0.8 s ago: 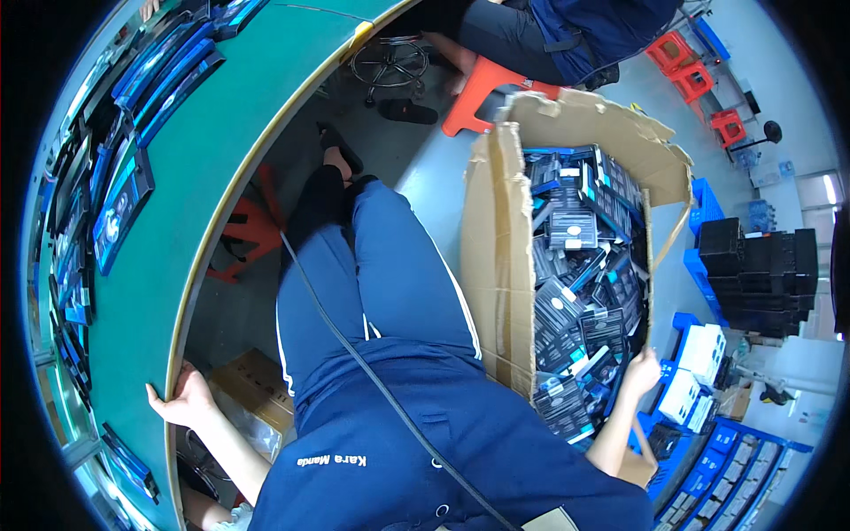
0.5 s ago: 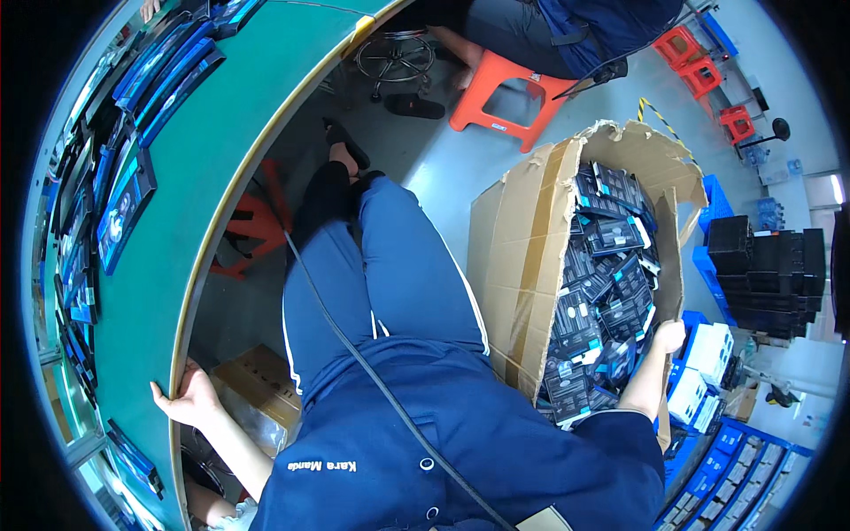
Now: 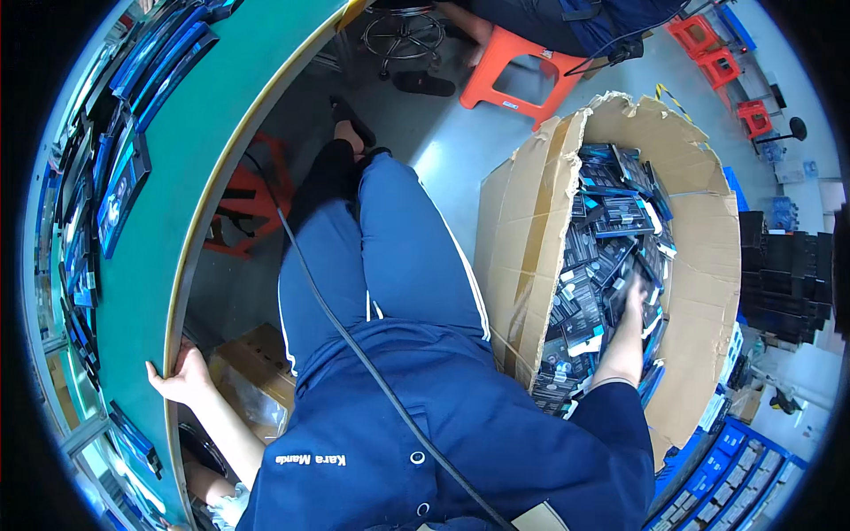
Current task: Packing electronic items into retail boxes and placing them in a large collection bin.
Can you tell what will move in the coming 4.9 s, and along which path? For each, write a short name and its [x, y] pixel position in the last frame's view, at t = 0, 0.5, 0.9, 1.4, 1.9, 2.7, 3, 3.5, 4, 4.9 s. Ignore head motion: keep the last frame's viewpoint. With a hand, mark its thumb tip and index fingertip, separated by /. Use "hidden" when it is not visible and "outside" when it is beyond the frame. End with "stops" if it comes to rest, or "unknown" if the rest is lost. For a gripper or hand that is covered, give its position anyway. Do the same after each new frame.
bunch of black and blue retail boxes: hidden hidden hidden hidden [601, 229] [571, 286] [569, 313] [573, 248] [567, 253] [556, 263]
right hand: [639, 276]/[645, 290] [567, 284]/[580, 285] [535, 307]/[558, 288] [546, 306]/[575, 284] [589, 240]/[581, 232] [566, 263]/[566, 255] [560, 297]/[562, 278] [563, 225]/[559, 223] [559, 235]/[551, 233] [550, 226]/[542, 227]

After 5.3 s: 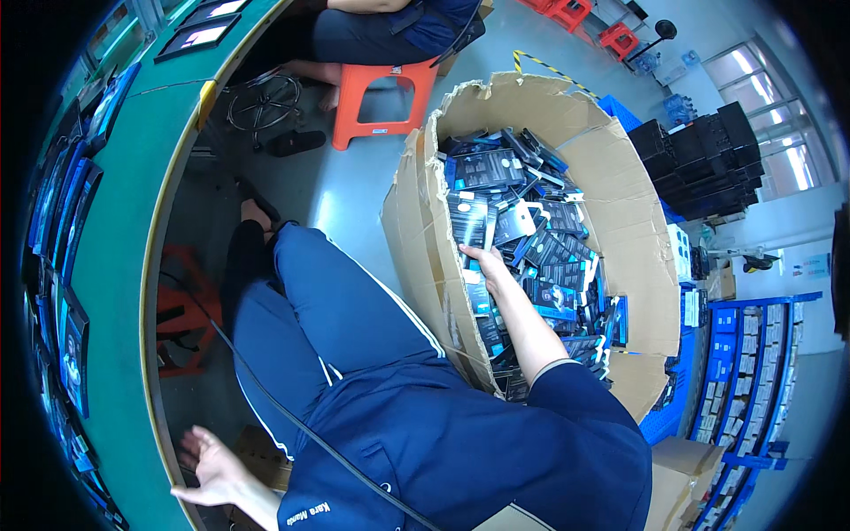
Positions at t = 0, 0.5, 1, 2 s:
bunch of black and blue retail boxes: [473, 246] [569, 217] [531, 171] [481, 149]
left hand: [169, 477]/[171, 443] [207, 389]/[218, 376] [222, 379]/[236, 369] [236, 371]/[246, 364]
right hand: [463, 249]/[468, 243] [564, 245]/[579, 230] [522, 201]/[519, 193] [476, 159]/[463, 162]

